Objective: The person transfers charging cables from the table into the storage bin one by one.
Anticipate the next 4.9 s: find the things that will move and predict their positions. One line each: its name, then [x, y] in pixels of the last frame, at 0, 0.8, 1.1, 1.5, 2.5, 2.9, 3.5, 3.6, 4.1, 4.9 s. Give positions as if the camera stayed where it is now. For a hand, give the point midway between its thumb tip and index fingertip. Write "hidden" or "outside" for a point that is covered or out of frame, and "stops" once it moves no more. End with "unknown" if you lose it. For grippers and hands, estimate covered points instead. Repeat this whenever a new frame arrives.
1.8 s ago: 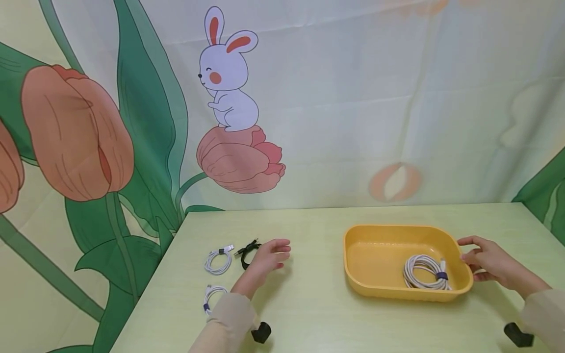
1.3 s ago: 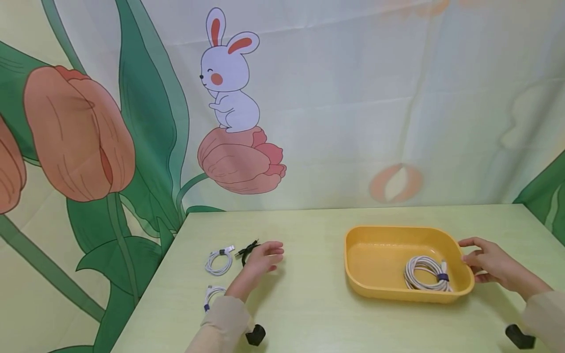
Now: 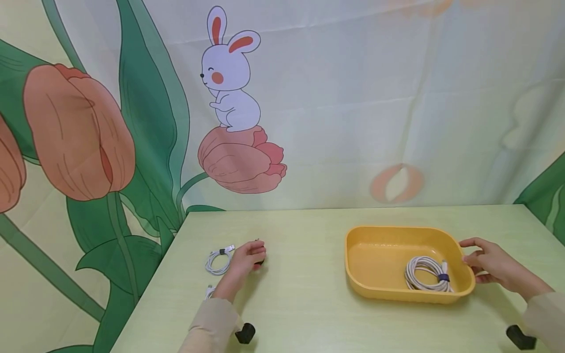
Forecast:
left hand: [261, 240] [252, 241] [250, 242] [247, 243] [242, 241] [242, 238] [242, 238] [243, 238] [245, 240] [247, 243]

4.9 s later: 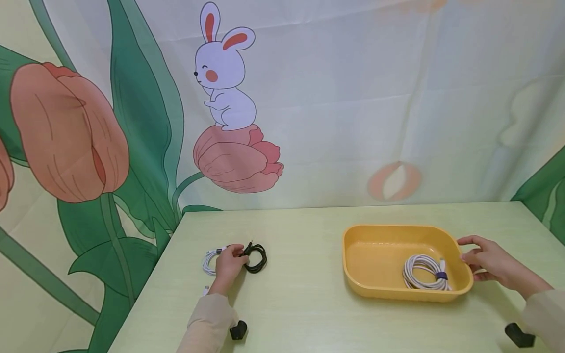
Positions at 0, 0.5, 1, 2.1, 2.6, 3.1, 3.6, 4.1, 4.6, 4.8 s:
coiled black charging cable: [254, 258] [255, 258] [256, 260] [256, 262] [258, 261] [261, 257] [268, 255] [272, 253] [280, 252] [282, 252]
left hand: [244, 243] [245, 245] [247, 244] [248, 244] [249, 246] [252, 242] [257, 241] [260, 238] [267, 237] [269, 237]

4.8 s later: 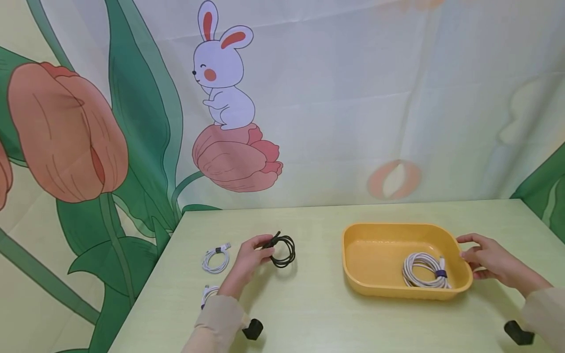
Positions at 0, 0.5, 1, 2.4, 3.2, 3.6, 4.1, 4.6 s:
coiled black charging cable: [282, 251] [287, 251] [292, 252] [310, 250] [320, 248] [328, 248] [335, 249] [345, 250]
left hand: [269, 236] [274, 235] [277, 237] [294, 234] [303, 232] [309, 232] [316, 233] [324, 233]

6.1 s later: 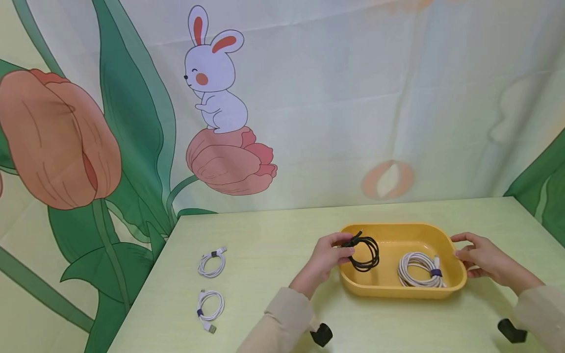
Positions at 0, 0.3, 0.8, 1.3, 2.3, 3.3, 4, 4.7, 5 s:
coiled black charging cable: [364, 252] [368, 253] [375, 252] [379, 251] [383, 250] stops
left hand: [341, 235] [344, 235] [351, 235] [354, 235] [358, 233] stops

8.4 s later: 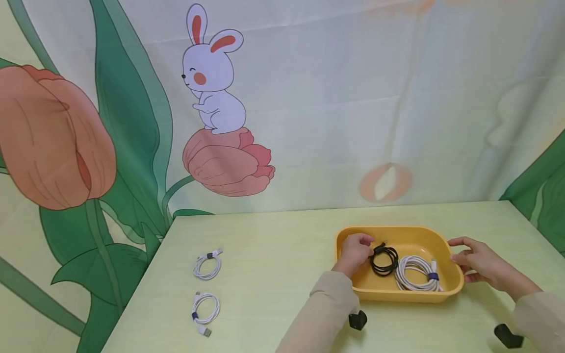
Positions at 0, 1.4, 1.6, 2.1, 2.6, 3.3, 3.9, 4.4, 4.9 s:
left hand: [357, 240] [367, 252] [368, 253] [368, 255] [368, 249] [367, 244] [367, 241] [363, 239] [361, 241]

